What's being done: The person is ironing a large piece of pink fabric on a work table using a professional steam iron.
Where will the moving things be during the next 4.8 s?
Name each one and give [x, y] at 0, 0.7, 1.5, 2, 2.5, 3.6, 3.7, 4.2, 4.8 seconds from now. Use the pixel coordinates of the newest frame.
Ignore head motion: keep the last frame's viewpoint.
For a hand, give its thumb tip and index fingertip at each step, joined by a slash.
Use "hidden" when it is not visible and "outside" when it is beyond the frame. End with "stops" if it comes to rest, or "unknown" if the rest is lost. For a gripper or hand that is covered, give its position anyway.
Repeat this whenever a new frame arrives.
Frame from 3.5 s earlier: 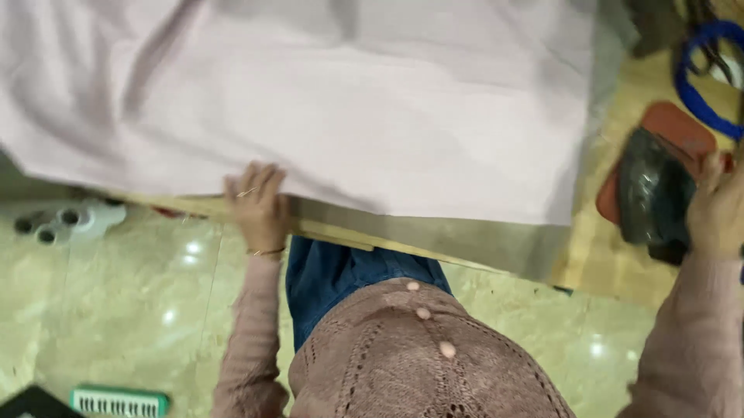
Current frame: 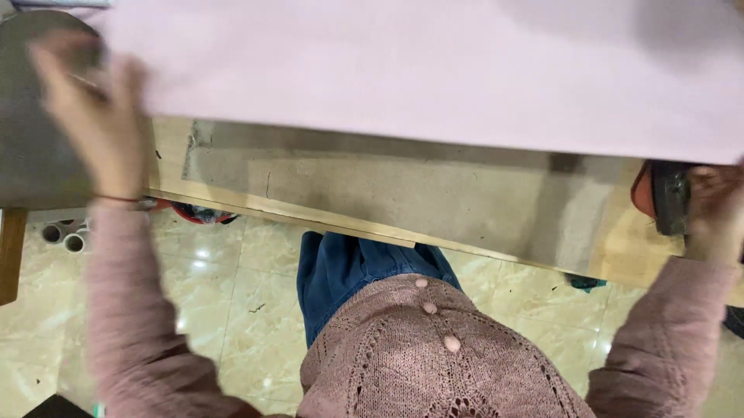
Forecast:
large pink fabric: [424, 70] [442, 116] [447, 115] [430, 87] stops
black steam iron with blue hose: [674, 197] [674, 197] [674, 197] [674, 197] [651, 235] [440, 98] [436, 123] [436, 109] [418, 134]
left hand: [124, 78]/[95, 47] [230, 173]/[205, 164] [263, 86]/[247, 64] [444, 241]/[447, 204] [447, 245]/[456, 215] [425, 222]/[439, 203] [424, 226]/[432, 211] [433, 223]/[437, 214] [426, 250]/[423, 222]
right hand: [734, 154]/[710, 160] [655, 198]/[642, 206] [565, 87]/[584, 66] [706, 175]/[700, 166] [712, 212]/[727, 195] [426, 98]/[459, 78] [428, 136]/[457, 109] [434, 89]/[466, 61] [400, 139]/[433, 117]

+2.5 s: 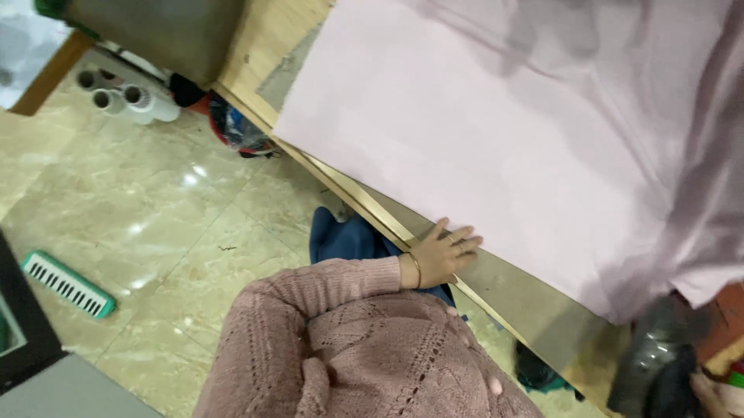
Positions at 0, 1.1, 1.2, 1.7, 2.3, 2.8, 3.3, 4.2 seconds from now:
black steam iron with blue hose: [665, 362] [555, 141] [545, 160] [546, 150] [516, 162] [434, 160] [355, 123] [336, 87]
left hand: [451, 279]/[475, 256] [448, 248]/[470, 238] [444, 251]/[458, 242] [453, 252]/[460, 246] [436, 273]/[447, 247] [419, 262]/[429, 234] [400, 250]/[406, 222] [345, 190]/[333, 163]
right hand: [703, 372]/[722, 363] [518, 138]/[552, 136] [500, 172]/[536, 162] [526, 135]/[566, 125] [474, 162]/[512, 158] [406, 172]/[441, 155] [331, 120]/[375, 110] [312, 84]/[356, 71]

